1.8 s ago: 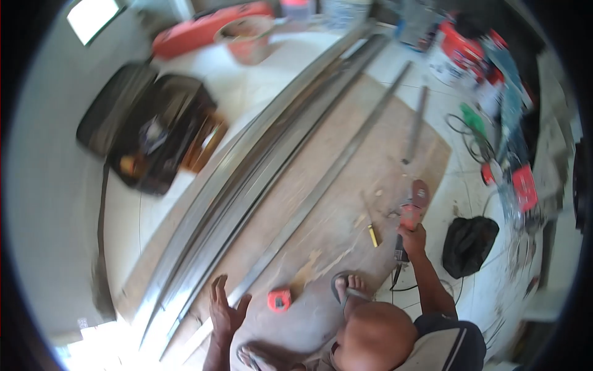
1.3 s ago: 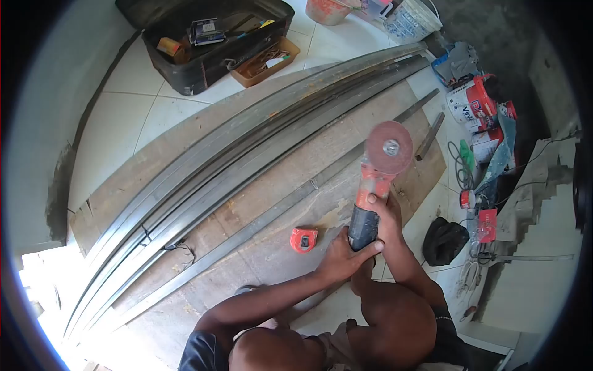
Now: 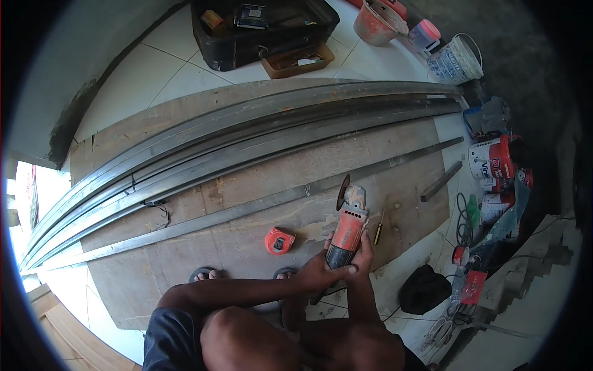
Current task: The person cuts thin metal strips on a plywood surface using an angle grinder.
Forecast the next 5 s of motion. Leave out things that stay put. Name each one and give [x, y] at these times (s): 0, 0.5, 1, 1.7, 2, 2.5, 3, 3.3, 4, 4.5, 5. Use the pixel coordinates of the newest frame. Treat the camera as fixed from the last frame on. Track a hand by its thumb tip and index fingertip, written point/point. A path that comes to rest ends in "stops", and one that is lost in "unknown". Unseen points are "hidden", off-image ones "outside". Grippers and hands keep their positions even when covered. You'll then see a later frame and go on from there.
red and black angle grinder: [348, 228] [352, 225] [337, 227] [340, 226] [340, 234] [336, 229] [340, 224] [339, 222] [335, 217] [353, 248] [372, 249]
long thin metal strip: [264, 202] [264, 202] [250, 207] [255, 205] [262, 203] [316, 186] [324, 185] [327, 185] [331, 182] [317, 189] [284, 193]
left hand: [353, 271]/[338, 252] [349, 276]/[325, 254] [243, 217]/[236, 200] [252, 202]/[249, 193] [313, 170]/[311, 166] [334, 180]/[333, 165] [335, 179]/[338, 169] [334, 180]/[339, 171] [333, 178]/[338, 171] [334, 181]/[336, 173] [299, 174]/[300, 168]
right hand: [370, 231]/[343, 225] [350, 229]/[345, 224] [333, 237]/[332, 222] [336, 236]/[335, 223] [337, 246]/[336, 233] [332, 244]/[333, 229] [336, 237]/[336, 224] [335, 235]/[336, 221] [330, 229]/[331, 216] [351, 262]/[353, 248] [373, 259]/[369, 247]

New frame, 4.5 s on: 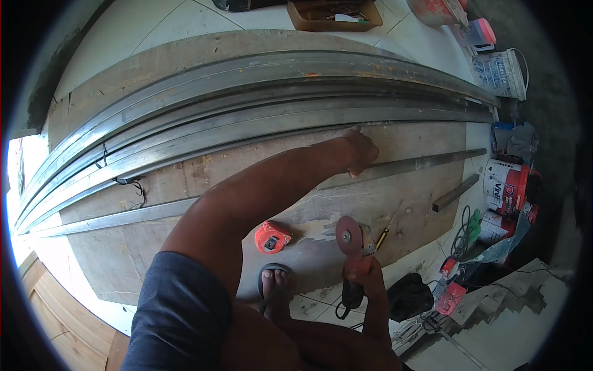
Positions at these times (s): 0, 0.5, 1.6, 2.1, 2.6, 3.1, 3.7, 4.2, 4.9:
red and black angle grinder: [355, 262] [376, 271] [345, 228] [344, 228] [344, 219] stops
long thin metal strip: [329, 183] [288, 189] [268, 191] [267, 191] [263, 192] [259, 192] stops
left hand: [352, 178]/[355, 167] [311, 168]/[315, 159] [251, 205]/[247, 186] stops
right hand: [349, 276]/[354, 257] [374, 283]/[372, 265] [339, 240]/[341, 223] [338, 240]/[340, 221] [338, 231]/[339, 213] stops

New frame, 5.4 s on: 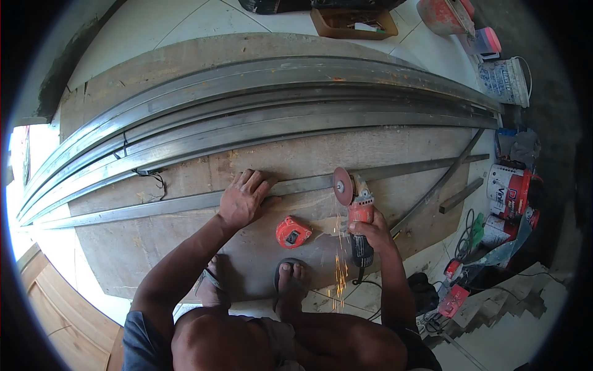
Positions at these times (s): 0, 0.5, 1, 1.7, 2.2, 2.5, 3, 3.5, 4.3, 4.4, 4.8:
red and black angle grinder: [359, 214] [360, 207] [362, 227] [374, 248] [369, 240] [367, 238] [365, 234] [383, 252] [385, 257] stops
long thin metal strip: [281, 187] [282, 187] [282, 188] [307, 209] [304, 210] [302, 211] [301, 213] [310, 198] [339, 196] [339, 190] [310, 170]
left hand: [276, 200]/[274, 180] [276, 200]/[273, 181] [276, 200]/[272, 181] [283, 215]/[278, 202] [284, 220]/[278, 204] [285, 220]/[277, 204] [283, 220]/[277, 205] [288, 213]/[280, 196] [283, 213]/[278, 204] [279, 207]/[275, 198] [278, 185]/[268, 172]
right hand: [353, 226]/[353, 211] [354, 217]/[353, 202] [357, 238]/[356, 224] [367, 260]/[368, 244] [363, 252]/[362, 235] [360, 250]/[360, 232] [356, 245]/[359, 226] [376, 263]/[374, 245] [378, 268]/[379, 249] [377, 269]/[379, 250] [383, 269]/[380, 246]

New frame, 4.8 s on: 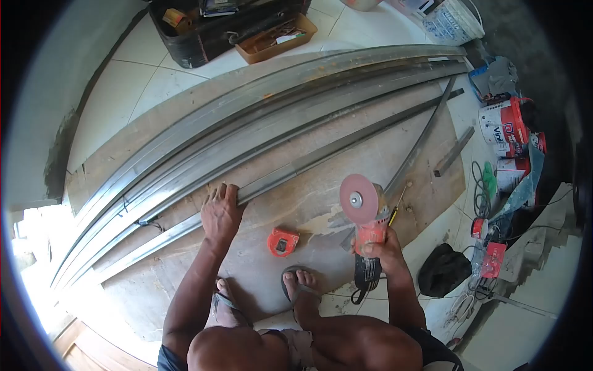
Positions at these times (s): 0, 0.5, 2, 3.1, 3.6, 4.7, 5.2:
red and black angle grinder: [369, 232] [340, 213] [325, 195] [368, 228] [355, 235] [402, 267] [450, 338]
long thin metal strip: [271, 180] [266, 186] [254, 193] [193, 215] [181, 210] stops
cut length of metal strip: [410, 160] [410, 160] [410, 160] [410, 160] [410, 160] [410, 160] [419, 171]
left hand: [248, 202]/[235, 193] [253, 207]/[234, 198] [253, 207]/[237, 196] [254, 202]/[236, 183] [342, 290]/[329, 266] [322, 270]/[323, 251] [396, 205]/[392, 181]
right hand: [365, 248]/[360, 227] [336, 227]/[331, 209] [320, 209]/[318, 191] [370, 237]/[359, 220] [382, 236]/[348, 221] [405, 271]/[392, 259] [453, 345]/[452, 328]

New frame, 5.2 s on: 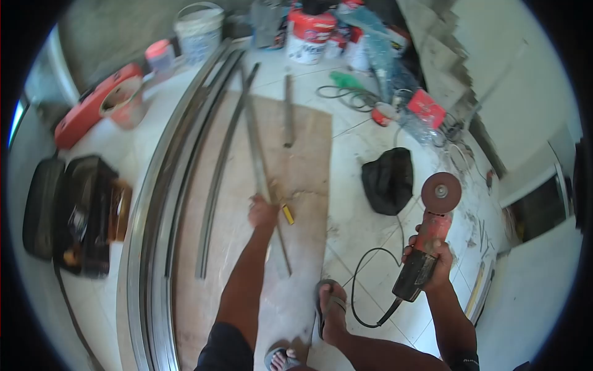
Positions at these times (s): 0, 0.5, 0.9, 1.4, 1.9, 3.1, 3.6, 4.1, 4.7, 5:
red and black angle grinder: [429, 237] [472, 207] [565, 205] [570, 138] [563, 123] [532, 118] hidden hidden [497, 127] [490, 133]
cut length of metal strip: [259, 172] [246, 127] outside outside hidden [462, 8] [452, 13] [441, 18] [444, 32] [445, 33]
left hand: [279, 207]/[258, 199] [247, 169]/[240, 175] [362, 71]/[326, 91] outside [498, 0]/[494, 1] [467, 11]/[467, 15] unknown
right hand: [438, 239]/[420, 226] [477, 212]/[462, 206] [567, 202]/[558, 205] [570, 132]/[565, 138] [562, 117]/[559, 125] [532, 113]/[528, 120] unknown

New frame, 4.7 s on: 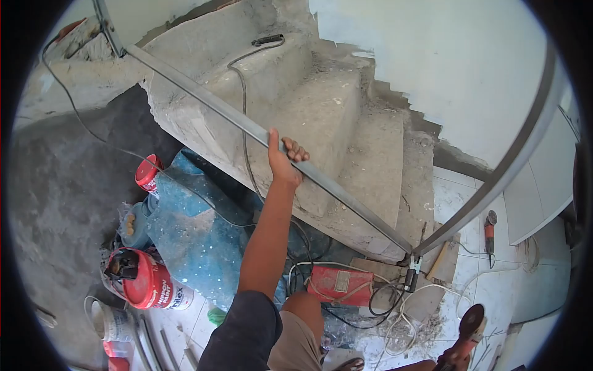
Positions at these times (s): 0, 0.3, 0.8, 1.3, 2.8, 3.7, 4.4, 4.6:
red and black angle grinder: [461, 345] [450, 344] [438, 356] [419, 366] [425, 333] [418, 336] [409, 349] [408, 349]
cut length of metal strip: [264, 137] [270, 138] [275, 131] [293, 136] [278, 134] [284, 135] [322, 161] [318, 159]
left hand: [267, 129]/[285, 148] [270, 123]/[286, 142] [269, 117]/[286, 132] [285, 118]/[298, 133] [302, 133]/[303, 140] [303, 130]/[306, 137] [302, 128]/[304, 136] [298, 125]/[301, 132]
right hand: [456, 352]/[452, 349] [445, 353]/[437, 348] [437, 357]/[430, 353] [422, 369]/[413, 365] [399, 352]/[399, 341] [416, 319]/[408, 320] [405, 352]/[401, 349] [405, 353]/[401, 350]

